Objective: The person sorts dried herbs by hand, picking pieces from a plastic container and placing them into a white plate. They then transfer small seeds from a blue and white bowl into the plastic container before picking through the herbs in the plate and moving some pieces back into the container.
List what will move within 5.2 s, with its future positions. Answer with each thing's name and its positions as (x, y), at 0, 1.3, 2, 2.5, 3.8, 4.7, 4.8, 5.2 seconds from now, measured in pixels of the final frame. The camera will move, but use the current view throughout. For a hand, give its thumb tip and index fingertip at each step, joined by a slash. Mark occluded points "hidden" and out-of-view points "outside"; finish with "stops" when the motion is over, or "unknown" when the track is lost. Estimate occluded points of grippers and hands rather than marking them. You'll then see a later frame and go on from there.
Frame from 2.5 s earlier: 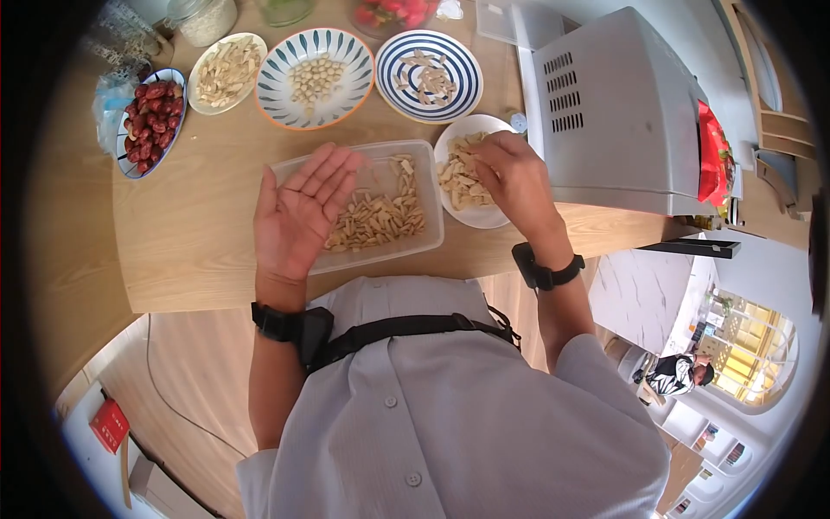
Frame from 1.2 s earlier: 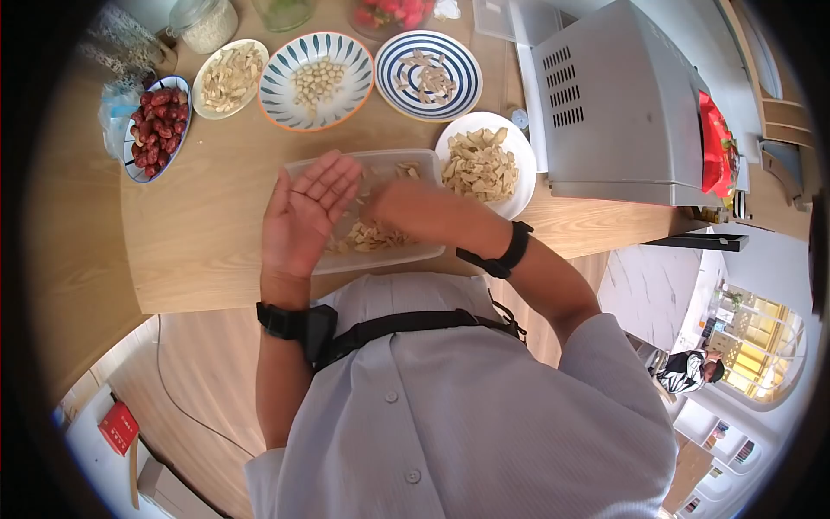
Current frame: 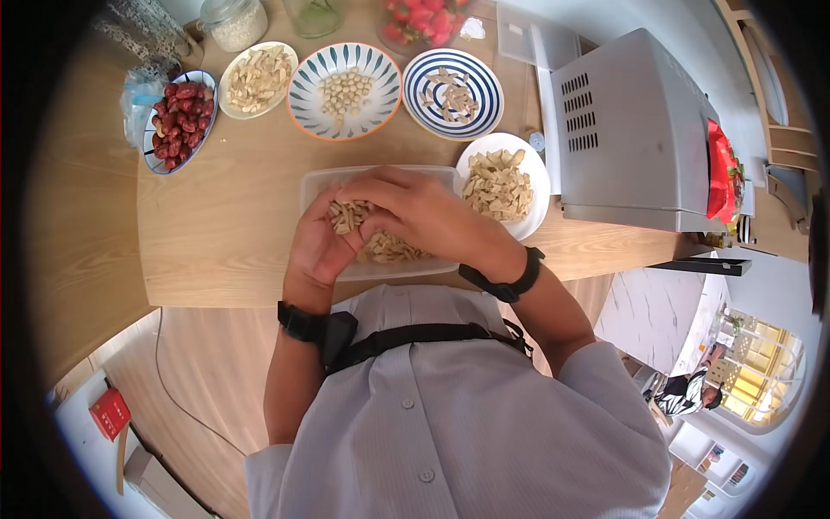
left hand: (333, 183)/(360, 179) (338, 187)/(363, 183) (345, 183)/(387, 178) (346, 178)/(392, 175) (340, 188)/(365, 182) (340, 191)/(369, 183) (339, 190)/(371, 182) (341, 184)/(381, 180)
right hand: (370, 222)/(343, 194) (387, 221)/(371, 207) (398, 183)/(390, 165) (427, 139)/(423, 128) (390, 216)/(369, 194) (390, 227)/(388, 219) (390, 226)/(389, 220) (395, 210)/(393, 200)

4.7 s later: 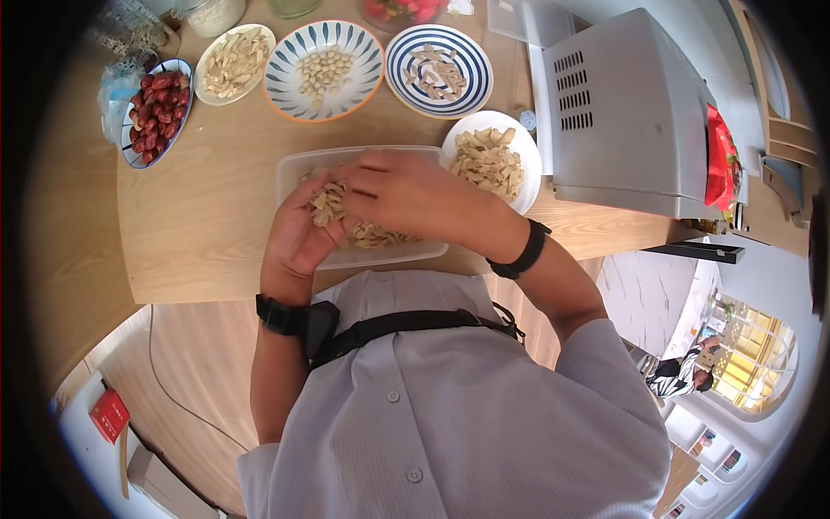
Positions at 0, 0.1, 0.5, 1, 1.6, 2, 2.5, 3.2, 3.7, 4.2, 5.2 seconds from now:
left hand: (318, 175)/(349, 165) (317, 174)/(351, 164) (318, 167)/(361, 162) (310, 160)/(363, 154) (303, 165)/(338, 164) (313, 167)/(335, 163) (312, 166)/(346, 165) (321, 162)/(374, 153) (304, 164)/(352, 159) (313, 171)/(334, 166) (316, 174)/(338, 168)
right hand: (371, 211)/(369, 204) (370, 211)/(370, 205) (376, 193)/(372, 183) (422, 90)/(411, 76) (347, 210)/(332, 199) (344, 209)/(330, 195) (349, 188)/(332, 174) (433, 80)/(434, 68) (365, 190)/(351, 180) (350, 215)/(334, 206) (346, 216)/(335, 207)

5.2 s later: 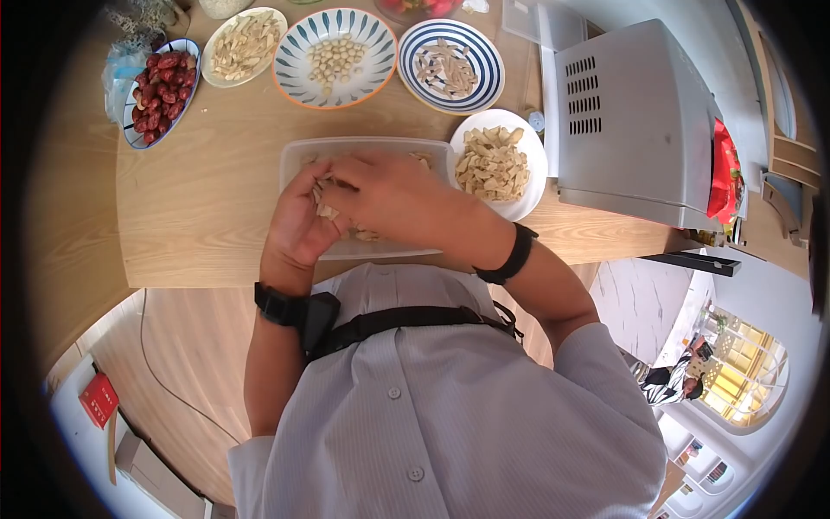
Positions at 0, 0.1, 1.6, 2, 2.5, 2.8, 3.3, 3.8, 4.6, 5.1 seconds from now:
left hand: (322, 162)/(345, 157) (321, 161)/(344, 155) (316, 154)/(359, 149) (320, 158)/(344, 155) (323, 162)/(344, 157) (328, 163)/(348, 156) (324, 159)/(353, 155) (319, 146)/(377, 143) (313, 151)/(361, 158) (319, 153)/(358, 154)
right hand: (352, 207)/(341, 196) (355, 206)/(348, 195) (371, 196)/(356, 184) (361, 199)/(349, 182) (357, 203)/(342, 188) (364, 209)/(349, 200) (374, 200)/(359, 190) (446, 73)/(439, 66) (371, 179)/(361, 164) (366, 193)/(352, 176)

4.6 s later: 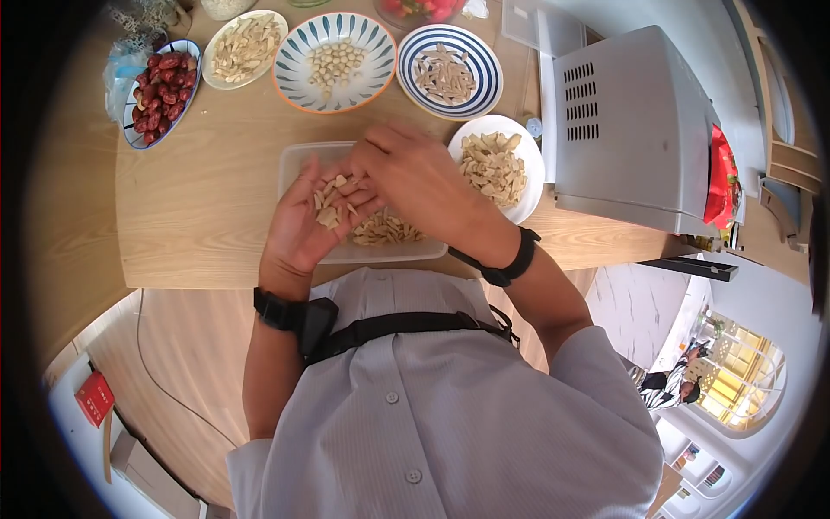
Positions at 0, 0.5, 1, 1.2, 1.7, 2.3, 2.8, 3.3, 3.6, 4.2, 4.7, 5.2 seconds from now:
handful of dried herb slices: (333, 200) (330, 203) (329, 204) (330, 204) (313, 190) (317, 197) (329, 192) stops
left hand: (312, 155)/(359, 163) (318, 157)/(356, 159) (311, 157)/(346, 161) (313, 156)/(347, 162) (298, 146)/(369, 146) (299, 149)/(365, 152) (297, 147)/(369, 150) (295, 144)/(367, 138) (285, 144)/(367, 139) (280, 154)/(345, 159) (302, 148)/(367, 152) (296, 145)/(368, 147)
right hand: (369, 185)/(359, 169) (364, 198)/(350, 181) (354, 198)/(341, 179) (358, 198)/(344, 181) (337, 227)/(329, 218) (337, 208)/(332, 200) (413, 155)/(406, 145) (527, 152)/(525, 147) (416, 187)/(411, 168) (354, 190)/(338, 180) (445, 158)/(442, 147) (402, 190)/(396, 165)

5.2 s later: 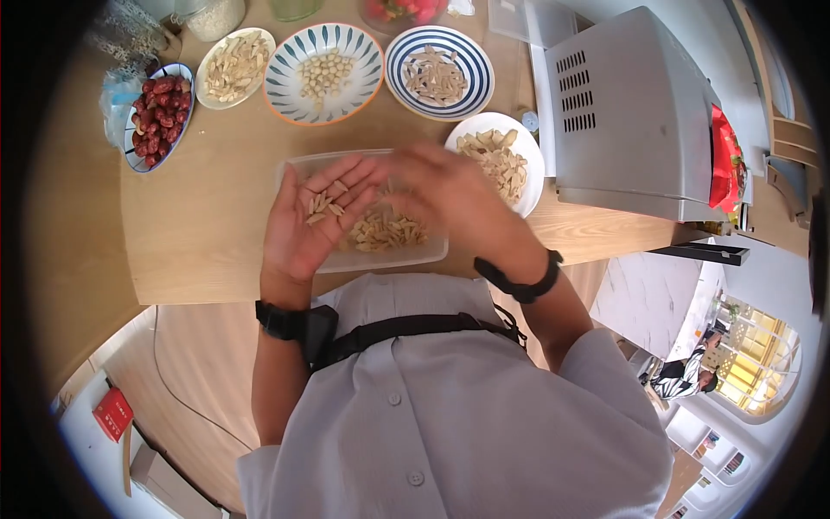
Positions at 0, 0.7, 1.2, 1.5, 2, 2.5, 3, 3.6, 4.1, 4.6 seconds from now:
handful of dried herb slices: (324, 206) (390, 117) (430, 72) (439, 74) (440, 70) hidden hidden hidden hidden hidden
left hand: (289, 160)/(359, 157) (325, 104)/(372, 105) (411, 43)/(439, 62) (418, 43)/(445, 62) (429, 36)/(445, 54) (255, 96)/(332, 83) (267, 165)/(330, 146) (279, 169)/(333, 152) (326, 176)/(366, 176) (332, 174)/(358, 174)
right hand: (394, 197)/(386, 172) (364, 158)/(355, 138) (454, 69)/(452, 59) (462, 65)/(459, 57) (475, 77)/(469, 66) (408, 231)/(375, 218) (396, 231)/(366, 220) (387, 231)/(381, 224) (359, 229)/(346, 216) (365, 219)/(334, 193)

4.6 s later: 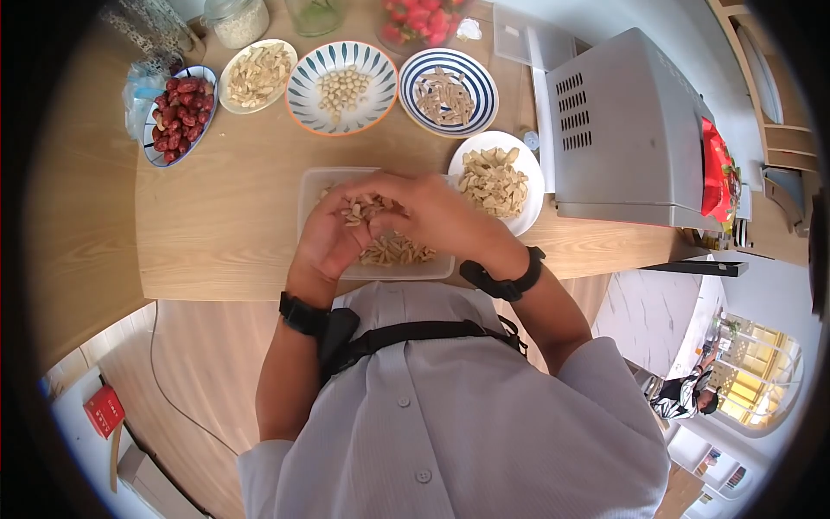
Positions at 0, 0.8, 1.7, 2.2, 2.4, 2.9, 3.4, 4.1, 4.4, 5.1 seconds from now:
left hand: (348, 180)/(372, 181) (354, 184)/(377, 180) (352, 186)/(370, 181) (355, 187)/(376, 184) (358, 188)/(382, 184) (358, 189)/(382, 185) (371, 198)/(388, 188) (365, 189)/(395, 178) (364, 185)/(394, 176) (343, 177)/(386, 176)
right hand: (379, 220)/(353, 194) (390, 221)/(380, 204) (377, 220)/(369, 200) (380, 219)/(378, 207) (382, 215)/(381, 204) (391, 216)/(377, 196) (397, 208)/(391, 191) (442, 151)/(441, 142) (455, 112)/(455, 104) (409, 196)/(403, 182)

